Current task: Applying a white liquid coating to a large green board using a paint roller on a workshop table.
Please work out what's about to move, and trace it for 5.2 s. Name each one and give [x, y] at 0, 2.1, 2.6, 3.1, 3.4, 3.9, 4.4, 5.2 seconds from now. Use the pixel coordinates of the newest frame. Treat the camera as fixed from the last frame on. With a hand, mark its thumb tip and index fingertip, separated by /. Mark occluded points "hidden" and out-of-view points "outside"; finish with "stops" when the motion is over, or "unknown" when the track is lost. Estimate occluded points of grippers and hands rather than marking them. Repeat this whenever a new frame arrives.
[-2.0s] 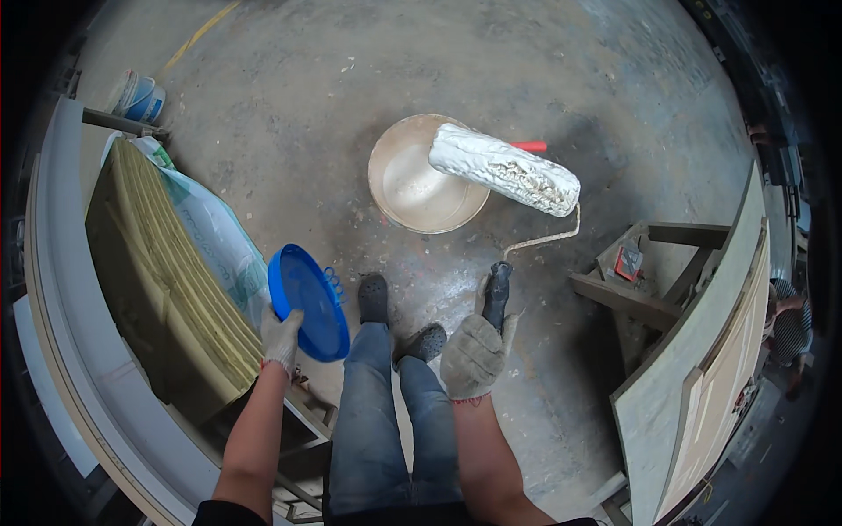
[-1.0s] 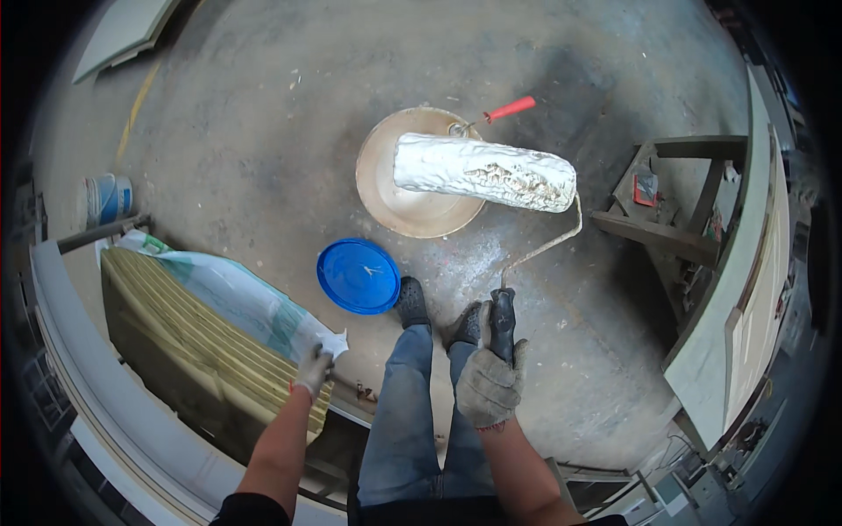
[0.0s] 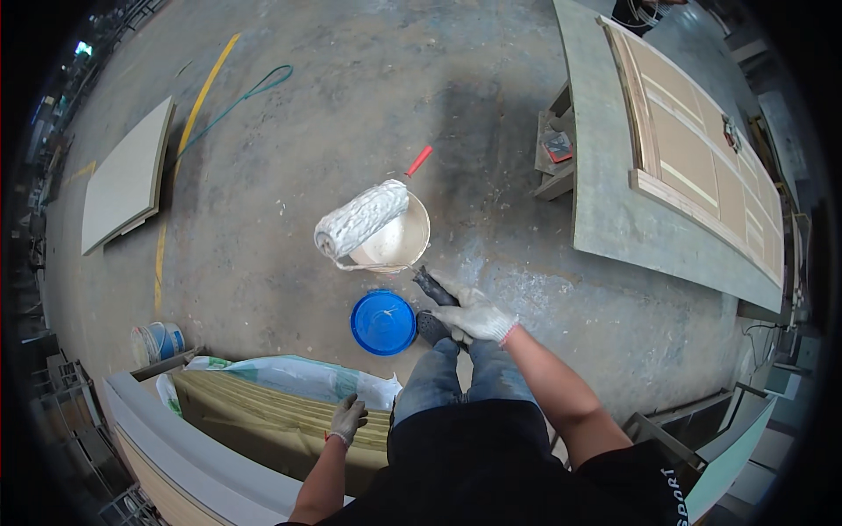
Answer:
large white paint roller with black handle: [362, 220] [707, 525] outside [681, 521] [692, 518] [693, 514] outside outside
left hand: [362, 401]/[355, 395] [578, 319]/[573, 307] [690, 315]/[685, 302] [710, 342]/[705, 332] [722, 341]/[717, 334] [735, 354]/[731, 343] [735, 408]/[733, 402] [735, 393]/[732, 389]
right hand: [438, 314]/[432, 279] outside outside [671, 517]/outside [687, 510]/[676, 521] [695, 504]/[683, 513] [689, 517]/[681, 525] outside

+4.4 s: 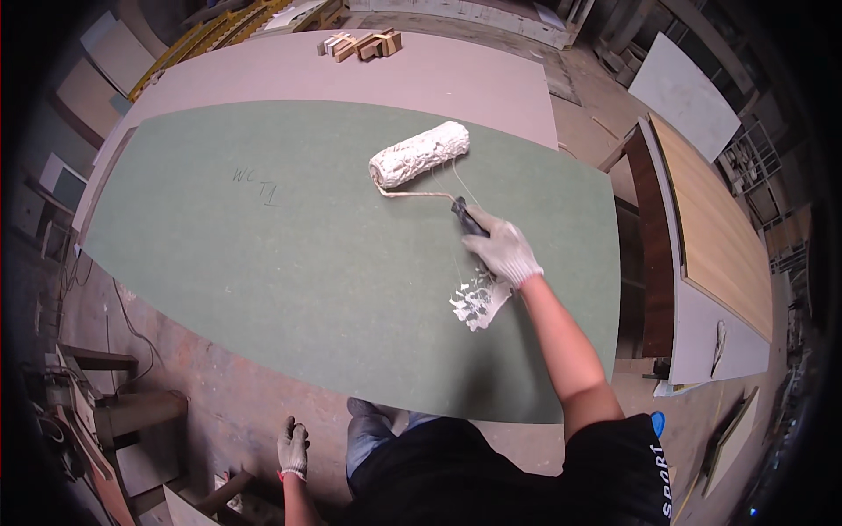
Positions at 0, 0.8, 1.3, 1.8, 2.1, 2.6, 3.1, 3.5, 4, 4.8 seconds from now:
large white paint roller with black handle: [420, 155] [559, 195] [478, 246] [284, 214] [246, 199] [465, 283] [532, 270] [534, 165] [566, 284] [577, 168]
left hand: [299, 426]/[290, 418] [275, 419]/[272, 411] [291, 419]/[287, 412] [267, 428]/[264, 423] [233, 365]/[222, 357] [304, 327]/[298, 304] [312, 334]/[308, 313] [307, 334]/[303, 314] [307, 329]/[306, 312] [290, 329]/[286, 316]
right hand: [474, 244]/[478, 213] [575, 284]/[587, 262] [526, 372]/[541, 336] [360, 277]/[352, 249] [305, 258]/[298, 235] [464, 415]/[486, 380] [506, 372]/[530, 348] [533, 233]/[545, 217] [552, 382]/[569, 359] [571, 229]/[577, 212]

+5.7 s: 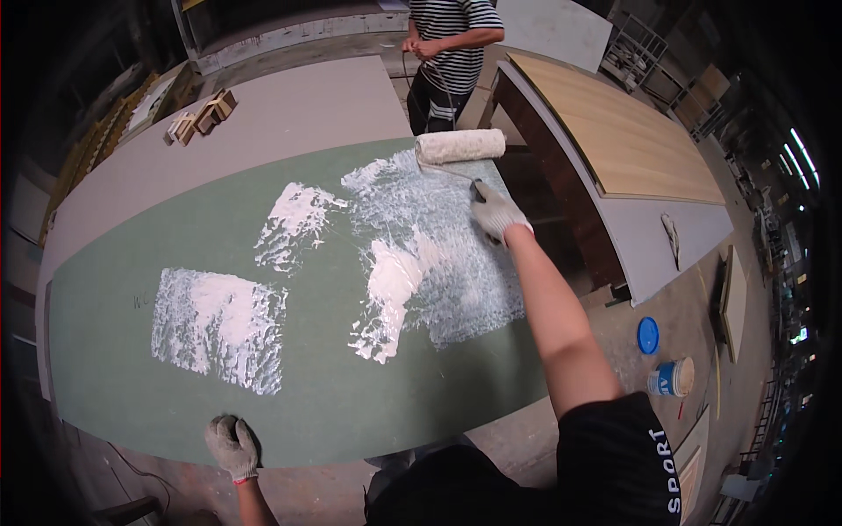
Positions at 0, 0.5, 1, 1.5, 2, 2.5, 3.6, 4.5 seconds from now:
large white paint roller with black handle: [460, 146] [487, 205] [462, 132] [525, 289] [459, 141] [537, 336] [543, 368] [535, 386]
left hand: [238, 424]/[231, 421] [236, 423]/[229, 420] [237, 425]/[230, 422] [235, 421]/[229, 417] [235, 425]/[229, 423] [233, 417]/[226, 413] [355, 433]/[352, 409] [363, 439]/[354, 408]
right hand: [477, 207]/[477, 187] [508, 289]/[515, 262] [474, 189]/[470, 169] [539, 391]/[548, 357] [480, 206]/[480, 181] [549, 442]/[559, 405] [539, 460]/[545, 425] [533, 489]/[543, 453]

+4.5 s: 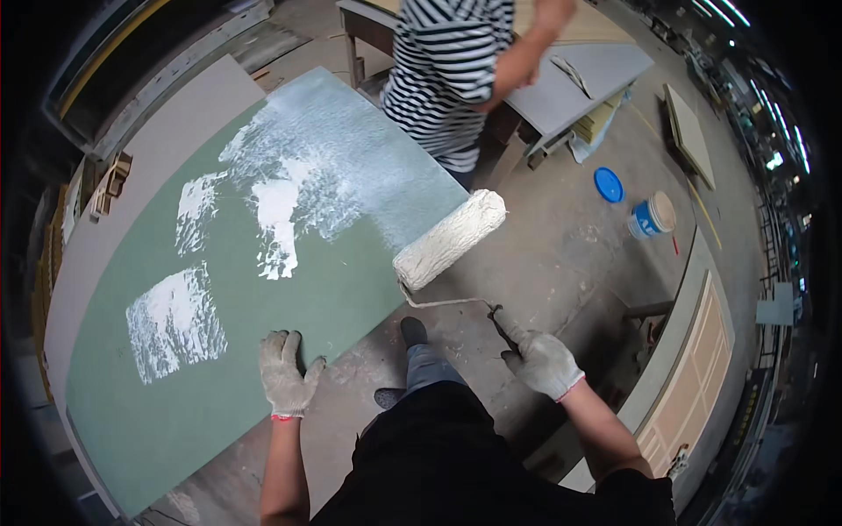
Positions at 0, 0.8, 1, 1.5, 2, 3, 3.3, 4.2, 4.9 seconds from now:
large white paint roller with black handle: [450, 241] [454, 250] [416, 202] [441, 213] [347, 125] [276, 120] [252, 114] [210, 158] [196, 180]
right hand: [509, 355]/[498, 309] [518, 363]/[510, 314] [475, 308]/[462, 259] [502, 324]/[493, 278] [414, 193]/[398, 158] [355, 140]/[327, 121] [305, 156]/[289, 133] [282, 188]/[261, 162] [268, 199]/[244, 179]

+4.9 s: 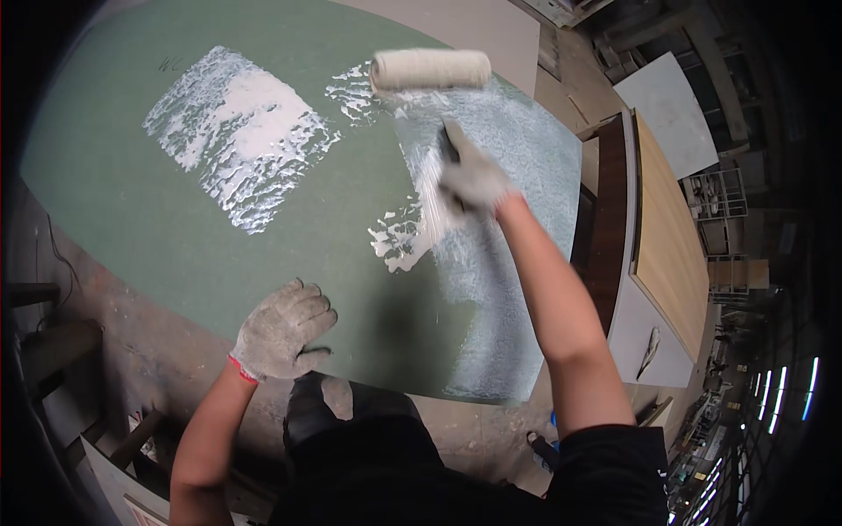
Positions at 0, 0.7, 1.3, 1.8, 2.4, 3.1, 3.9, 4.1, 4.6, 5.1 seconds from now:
large white paint roller with black handle: [430, 71] [458, 225] [423, 184] [399, 64] [468, 294] [429, 197] [206, 175] [247, 206] [361, 227] [194, 81]
left hand: [323, 356]/[327, 319] [322, 351]/[325, 330] [311, 338]/[308, 332] [317, 341]/[312, 337] [313, 327]/[308, 325] [291, 291]/[281, 285] [238, 299]/[217, 292] [252, 331]/[229, 329] [307, 333]/[268, 333] [335, 335]/[291, 335]
right hand: [452, 181]/[454, 131] [507, 355]/[502, 297] [453, 329]/[457, 271] [427, 176]/[429, 123] [482, 419]/[494, 370] [485, 321]/[476, 266] [329, 255]/[282, 206] [365, 283]/[324, 230] [464, 332]/[443, 278] [262, 143]/[240, 98]

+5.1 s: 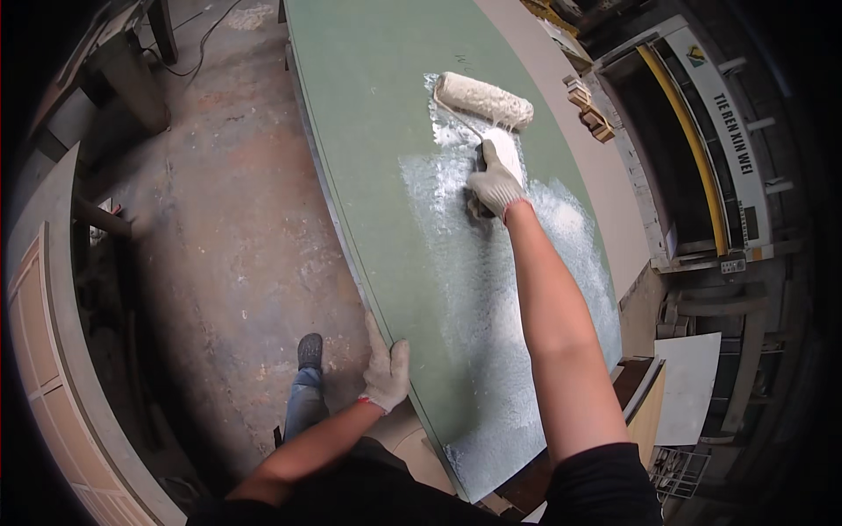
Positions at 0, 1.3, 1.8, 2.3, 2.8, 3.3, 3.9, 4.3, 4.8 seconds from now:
large white paint roller with black handle: [484, 101] [400, 174] [491, 399] [400, 185] [483, 399] [389, 196] [488, 414] [371, 158] [476, 399]
left hand: [401, 342]/[363, 310] [305, 374]/[305, 366] [278, 435]/[274, 427] [274, 424]/[271, 414] [285, 436]/[280, 429] [268, 418]/[265, 410] [271, 444]/[268, 438] [238, 423]/[239, 418] [245, 439]/[245, 433]
right hand: [480, 183]/[489, 142] [441, 307]/[443, 244] [505, 491]/[514, 457] [435, 312]/[435, 245] [503, 500]/[508, 462] [431, 319]/[430, 254] [507, 509]/[513, 476] [414, 284]/[413, 220] [484, 498]/[492, 463]

